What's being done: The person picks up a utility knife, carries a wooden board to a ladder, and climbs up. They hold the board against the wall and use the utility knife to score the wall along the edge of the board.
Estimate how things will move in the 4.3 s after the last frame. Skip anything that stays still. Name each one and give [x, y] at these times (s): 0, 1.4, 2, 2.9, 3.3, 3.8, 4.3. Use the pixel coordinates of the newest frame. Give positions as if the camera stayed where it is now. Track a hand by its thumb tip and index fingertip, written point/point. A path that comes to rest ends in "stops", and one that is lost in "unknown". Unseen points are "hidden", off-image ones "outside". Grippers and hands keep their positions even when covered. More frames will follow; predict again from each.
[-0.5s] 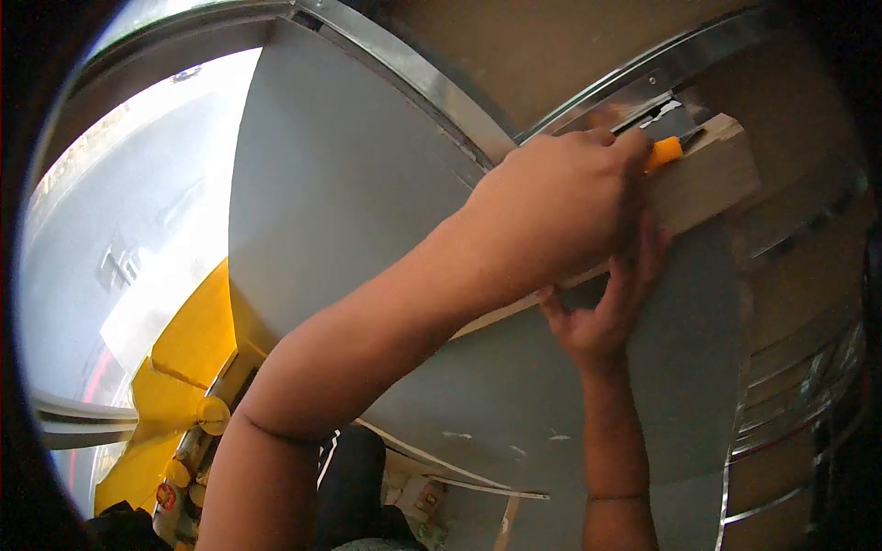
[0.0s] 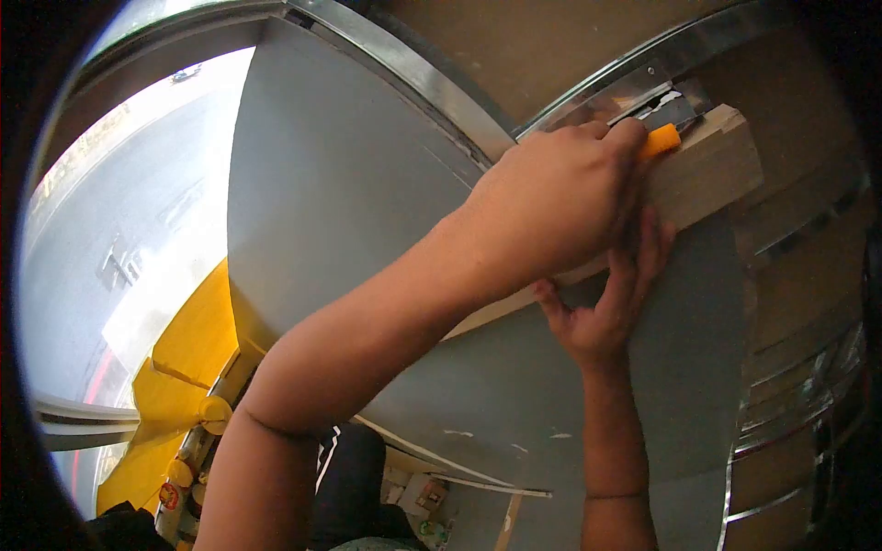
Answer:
orange utility knife: [659, 141] [459, 273] [644, 156] [622, 159] [657, 140] [651, 146] [526, 232]
long wooden board: [656, 193] [563, 242] [649, 197] [624, 209] [635, 202] [647, 193] [599, 229]
left hand: [640, 171]/[628, 140] [439, 302]/[447, 264] [608, 191]/[620, 138] [592, 190]/[595, 146] [635, 167]/[635, 128] [630, 178]/[624, 145] [506, 262]/[523, 214]

